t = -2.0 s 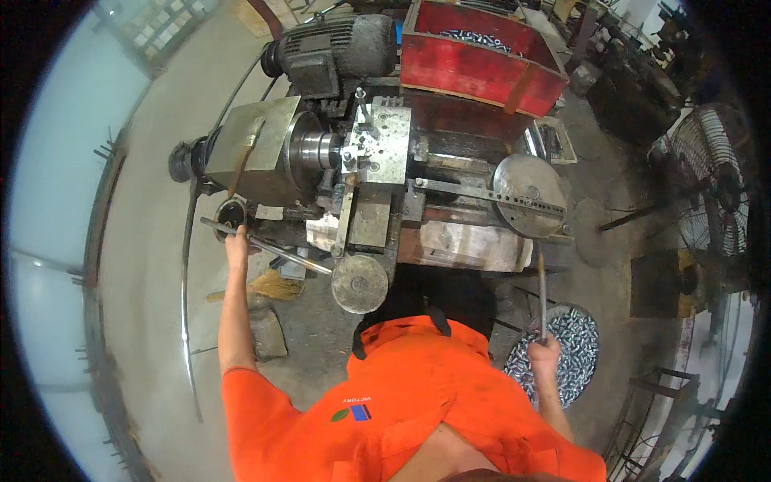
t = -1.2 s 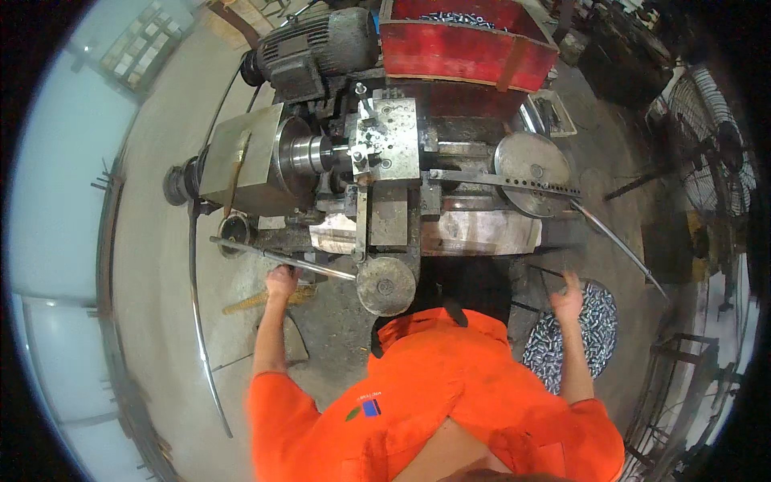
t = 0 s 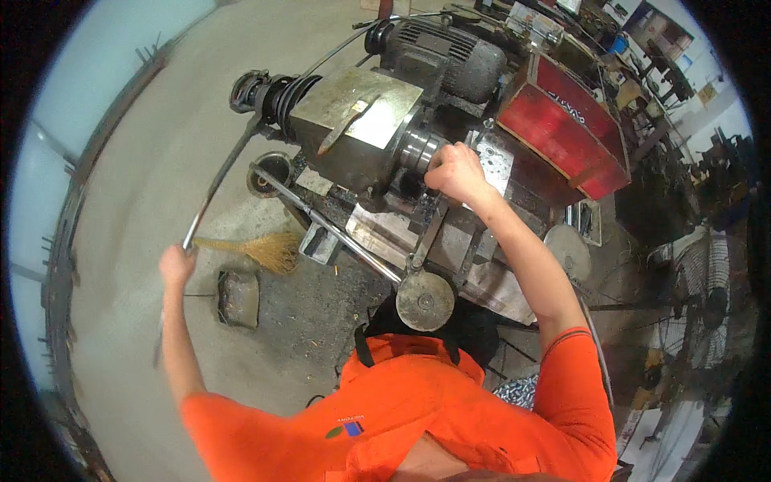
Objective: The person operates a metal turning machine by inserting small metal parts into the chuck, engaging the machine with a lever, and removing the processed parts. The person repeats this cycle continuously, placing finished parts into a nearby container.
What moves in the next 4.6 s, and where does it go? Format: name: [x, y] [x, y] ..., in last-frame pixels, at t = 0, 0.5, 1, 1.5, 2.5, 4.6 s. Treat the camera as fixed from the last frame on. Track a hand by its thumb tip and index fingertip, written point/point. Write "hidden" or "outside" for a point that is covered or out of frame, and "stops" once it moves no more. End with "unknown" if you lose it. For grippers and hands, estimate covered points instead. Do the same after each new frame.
long curved chuck lever: [189, 239] [195, 248] [227, 240] [310, 260] [310, 260] [224, 246]
small metal part: [438, 159] [432, 151] [513, 93] hidden hidden hidden
small metal part: hidden hidden hidden hidden [527, 373] [434, 159]
left hand: [192, 247]/[182, 250] [198, 252]/[192, 254] [230, 263]/[216, 258] [356, 217]/[354, 205] [353, 208]/[348, 208] [230, 278]/[217, 277]
right hand: [436, 176]/[435, 172] [433, 172]/[433, 167] [523, 142]/[529, 121] [577, 306]/[581, 285] [522, 376]/[526, 373] [439, 179]/[434, 168]

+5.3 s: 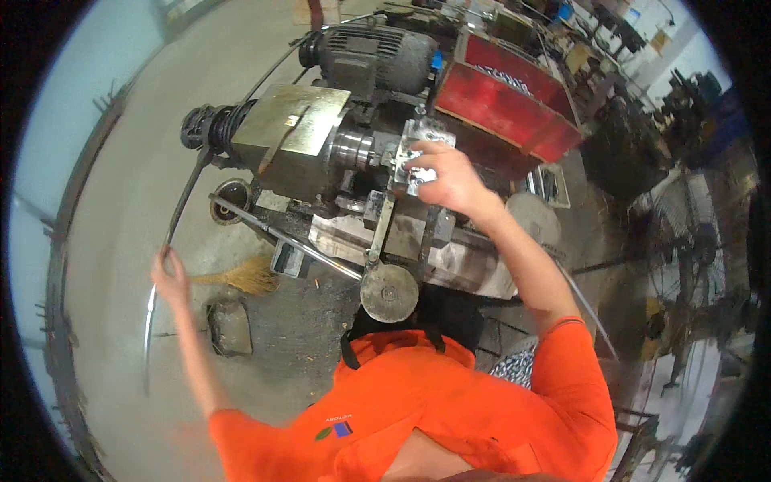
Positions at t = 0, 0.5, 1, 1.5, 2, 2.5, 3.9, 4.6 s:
steel carriage feed lever: [587, 307] [588, 309] [547, 325] [523, 325] [585, 308] [598, 311] stops
long curved chuck lever: [166, 247] [176, 253] [176, 253] [176, 253] [176, 253] [176, 253] [171, 276] [160, 270]
left hand: [177, 256]/[170, 250] [267, 261]/[260, 247] [239, 213]/[240, 222] [249, 211]/[252, 219] [254, 213]/[259, 222] [281, 259]/[268, 258] [176, 303]/[166, 294] [159, 292]/[157, 293]
right hand: [425, 189]/[413, 166] [573, 292]/[576, 274] [545, 358]/[551, 352] [502, 371]/[503, 358] [582, 322]/[599, 304] [493, 341]/[485, 331] [426, 175]/[411, 156] [379, 170]/[380, 165]

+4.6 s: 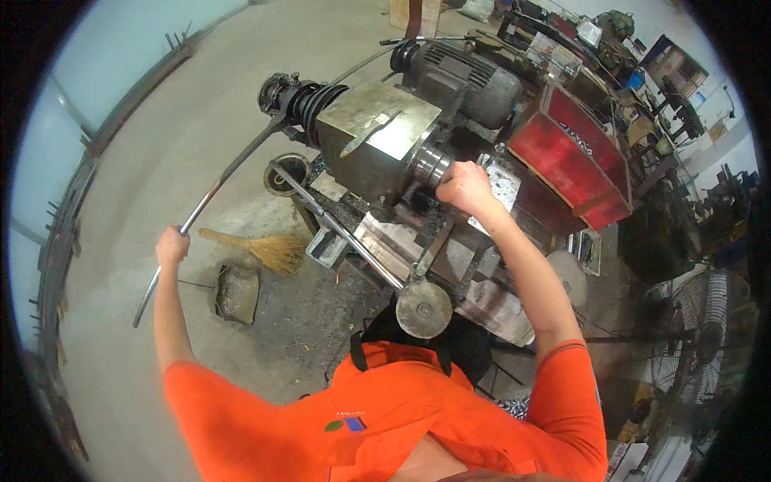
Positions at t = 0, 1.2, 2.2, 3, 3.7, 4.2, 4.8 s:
long curved chuck lever: [195, 214] [267, 207] [267, 207] [267, 207] [237, 246] [236, 245] [195, 206]
small metal part: hidden hidden [523, 398] [498, 293] [457, 178] stops
left hand: [186, 235]/[184, 235] [375, 232]/[373, 225] [368, 225]/[362, 220] [500, 300]/[485, 300] [252, 217]/[246, 196] [236, 273]/[226, 270] [211, 206]/[205, 197]
right hand: [446, 192]/[447, 186] [586, 340]/[592, 324] [510, 400]/[516, 398] [492, 337]/[492, 310] [458, 197]/[454, 190] [451, 192]/[449, 184] [465, 201]/[458, 185]

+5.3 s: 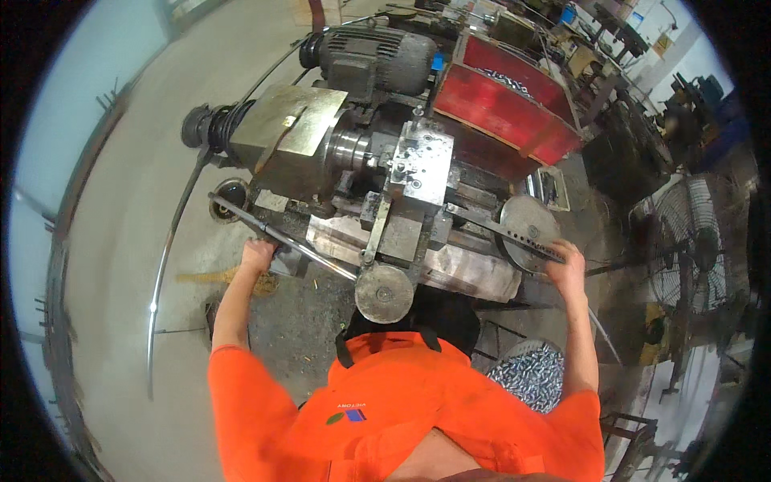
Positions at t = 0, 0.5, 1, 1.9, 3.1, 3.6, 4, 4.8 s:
steel carriage feed lever: [596, 322] [570, 326] [525, 333] [593, 308] stops
long curved chuck lever: [163, 259] [163, 259] [163, 259] [163, 259] [163, 259] [188, 271] [199, 261] [209, 277]
small metal part: [375, 157] [375, 157] [375, 157] [375, 157] [372, 152] [361, 154] [398, 167] [431, 251]
left hand: [269, 259]/[267, 252] [233, 210]/[235, 215] [250, 209]/[249, 210] [251, 233]/[250, 237] [158, 252]/[158, 241] [181, 278]/[190, 296] [202, 279]/[196, 285] [414, 239]/[420, 258]
right hand: [552, 267]/[552, 246] [569, 346]/[576, 343] [504, 378]/[501, 369] [551, 330]/[571, 313] [376, 164]/[377, 155] [365, 172]/[366, 163] [397, 184]/[399, 176] [431, 292]/[426, 270]

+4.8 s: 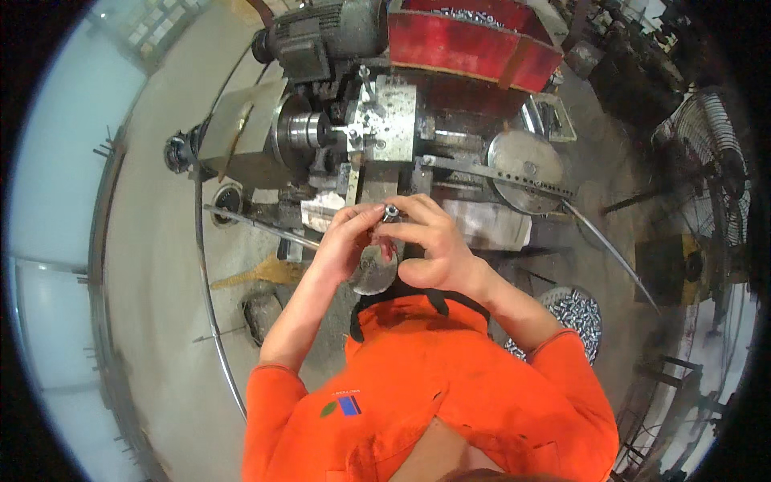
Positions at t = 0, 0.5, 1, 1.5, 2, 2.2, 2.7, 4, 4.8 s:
small metal part: [392, 213] [404, 217] [428, 202] hidden hidden hidden hidden hidden hidden
small metal part: hidden hidden hidden hidden hidden hidden [554, 301] [409, 229] [407, 232]
left hand: [376, 204]/[389, 222] [386, 211]/[397, 231] [366, 219]/[371, 225] [294, 214]/[293, 200] [299, 210]/[296, 203] [293, 209]/[291, 202] [286, 201]/[283, 201] [370, 205]/[391, 206] [399, 235]/[388, 242]
right hand: [404, 257]/[392, 235] [420, 255]/[401, 227] [437, 237]/[421, 209] [486, 73]/[480, 34] [589, 289]/[593, 274] [574, 316]/[577, 308] [546, 310]/[550, 305] [411, 272]/[411, 259] [413, 275]/[410, 255]

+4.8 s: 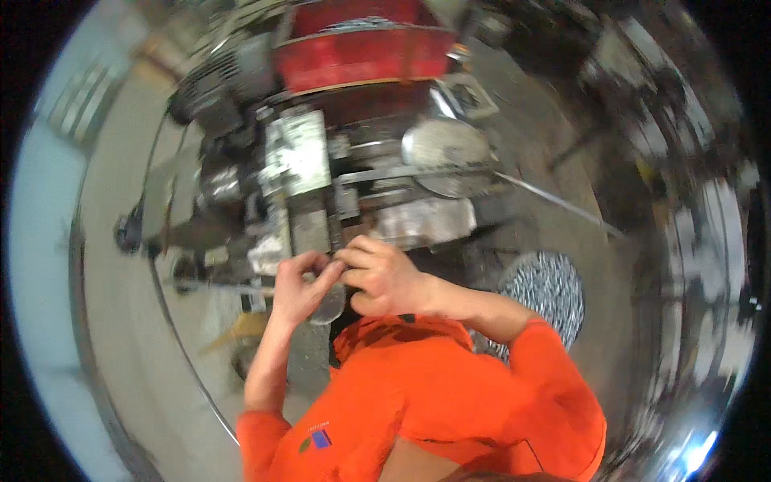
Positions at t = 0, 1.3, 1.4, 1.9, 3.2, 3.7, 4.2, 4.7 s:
steel carriage feed lever: [560, 201] [560, 201] [560, 201] [560, 201] [499, 255] [514, 250] [561, 200] [562, 204]
long curved chuck lever: [178, 343] [202, 345] [177, 359] [169, 353] stops
small metal part: [336, 259] [265, 172] [267, 171] [263, 177] stops
left hand: [332, 264]/[325, 273] [213, 376]/[206, 380] [182, 384]/[177, 385] [201, 321]/[195, 322] [209, 277]/[206, 275] [206, 280]/[207, 281] [222, 295]/[218, 296] [265, 294]/[254, 298]
right hand: [356, 297]/[346, 280] [266, 182]/[267, 179] [269, 186]/[270, 180] [311, 190]/[292, 172] [505, 304]/[503, 296] [525, 288]/[528, 277] [534, 221]/[545, 188] [490, 249]/[487, 233]

